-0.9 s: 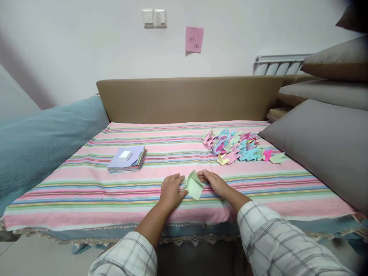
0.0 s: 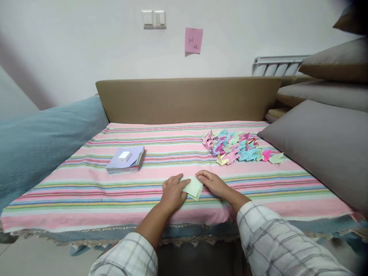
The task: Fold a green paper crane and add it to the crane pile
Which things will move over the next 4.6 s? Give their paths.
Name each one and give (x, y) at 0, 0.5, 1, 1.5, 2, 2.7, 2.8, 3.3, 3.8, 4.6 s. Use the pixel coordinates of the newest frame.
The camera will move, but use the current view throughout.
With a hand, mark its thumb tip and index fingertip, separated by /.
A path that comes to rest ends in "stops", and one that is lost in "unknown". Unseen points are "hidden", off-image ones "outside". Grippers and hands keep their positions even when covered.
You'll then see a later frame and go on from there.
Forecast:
light green origami paper: (193, 187) (193, 188) (193, 187) (193, 188) (195, 190) (187, 187) (186, 188) (185, 187) (183, 186) (178, 187)
left hand: (184, 193)/(190, 180) (185, 194)/(192, 184) (193, 197)/(198, 196) (194, 201)/(198, 197) (199, 207)/(195, 201) (180, 194)/(180, 189) (180, 194)/(180, 189) (178, 189)/(176, 185) (172, 189)/(177, 183) (170, 190)/(171, 171)
right hand: (199, 178)/(195, 177) (200, 184)/(195, 183) (199, 184)/(194, 183) (197, 183)/(190, 179) (195, 179)/(194, 180) (197, 186)/(193, 182) (196, 186)/(192, 182) (194, 187)/(192, 186) (192, 186)/(188, 182) (185, 186)/(182, 181)

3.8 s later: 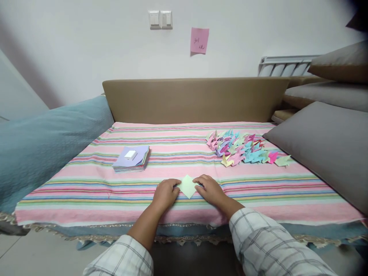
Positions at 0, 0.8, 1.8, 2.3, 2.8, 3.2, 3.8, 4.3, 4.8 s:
light green origami paper: (187, 186) (183, 186) (180, 186) (181, 186) (181, 186) (180, 186) (180, 184) (178, 182) (181, 185)
left hand: (177, 189)/(182, 183) (175, 189)/(176, 171) (178, 187)/(178, 173) (178, 188)/(178, 170) (178, 188)/(177, 170) (178, 189)/(176, 171) (177, 186)/(175, 173) (174, 186)/(174, 174) (180, 187)/(177, 172)
right hand: (197, 187)/(193, 182) (190, 186)/(187, 181) (185, 187)/(184, 184) (188, 187)/(185, 184) (187, 187)/(185, 184) (187, 187)/(185, 184) (187, 184)/(185, 182) (187, 182)/(184, 179) (187, 186)/(185, 183)

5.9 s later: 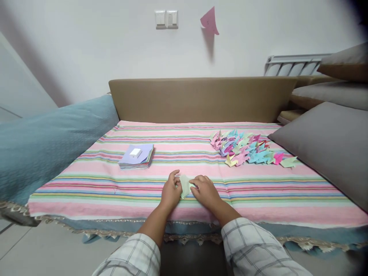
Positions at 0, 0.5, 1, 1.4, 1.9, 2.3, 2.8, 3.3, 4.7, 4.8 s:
left hand: (180, 185)/(179, 171) (184, 188)/(187, 184) (181, 190)/(187, 184) (182, 188)/(188, 181) (180, 188)/(189, 180) (182, 190)/(189, 182) (182, 190)/(189, 180) (191, 203)/(190, 181) (192, 191)/(191, 186) (192, 191)/(191, 186)
right hand: (192, 187)/(189, 183) (192, 188)/(187, 182) (192, 188)/(188, 183) (192, 188)/(188, 183) (192, 187)/(189, 182) (192, 187)/(189, 184) (192, 188)/(189, 185) (192, 189)/(190, 186) (196, 190)/(194, 173) (196, 189)/(194, 173)

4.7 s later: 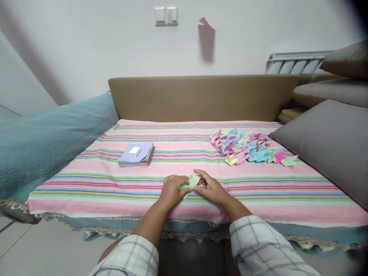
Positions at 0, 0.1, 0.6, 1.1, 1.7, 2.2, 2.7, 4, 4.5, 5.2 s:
light green origami paper: (191, 183) (191, 183) (190, 183) (189, 184) (188, 185) stops
left hand: (191, 190)/(190, 184) (191, 189)/(191, 184) (190, 189)/(188, 187) (187, 186)/(185, 188) (184, 187)/(183, 191) (184, 188)/(180, 190) (183, 188)/(179, 190) (164, 184)/(168, 181) (185, 208)/(193, 195) (184, 209)/(195, 193)
right hand: (195, 189)/(194, 171) (195, 188)/(193, 172) (196, 184)/(196, 184) (196, 183)/(195, 187) (193, 185)/(194, 188) (191, 186)/(194, 189) (191, 187)/(193, 188) (191, 187)/(193, 189) (192, 185)/(194, 187) (194, 184)/(195, 186)

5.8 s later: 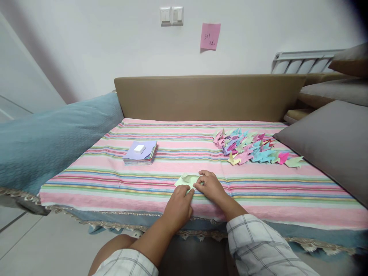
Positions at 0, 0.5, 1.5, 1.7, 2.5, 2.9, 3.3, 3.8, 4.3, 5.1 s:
left hand: (187, 205)/(196, 190) (186, 205)/(196, 190) (186, 205)/(196, 191) (187, 205)/(195, 190) (186, 205)/(196, 191) (185, 183)/(183, 177) (181, 180)/(181, 181) (185, 182)/(183, 183) (185, 182)/(189, 179) (184, 183)/(189, 180)
right hand: (195, 184)/(196, 186) (198, 184)/(201, 185) (205, 184)/(204, 180) (207, 184)/(203, 179) (197, 181)/(198, 176) (198, 181)/(193, 175) (196, 179)/(193, 176) (196, 179)/(194, 177) (197, 179)/(196, 179) (202, 181)/(196, 181)

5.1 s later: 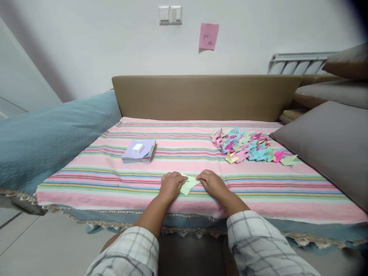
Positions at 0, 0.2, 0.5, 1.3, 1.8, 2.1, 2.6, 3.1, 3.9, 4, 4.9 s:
left hand: (183, 181)/(188, 178) (181, 183)/(187, 177) (180, 184)/(185, 181) (178, 184)/(182, 180) (177, 184)/(177, 183) (175, 183)/(178, 185) (174, 184)/(177, 184) (173, 184)/(177, 185) (187, 191)/(192, 185) (188, 191)/(191, 185) (187, 192)/(190, 188)
right hand: (201, 179)/(195, 179) (200, 179)/(195, 179) (200, 179)/(193, 178) (191, 180)/(186, 179) (191, 182)/(184, 180) (191, 182)/(184, 180) (191, 183)/(184, 181) (191, 183)/(184, 181) (193, 180)/(189, 179) (196, 176)/(194, 177) (197, 175)/(200, 180)

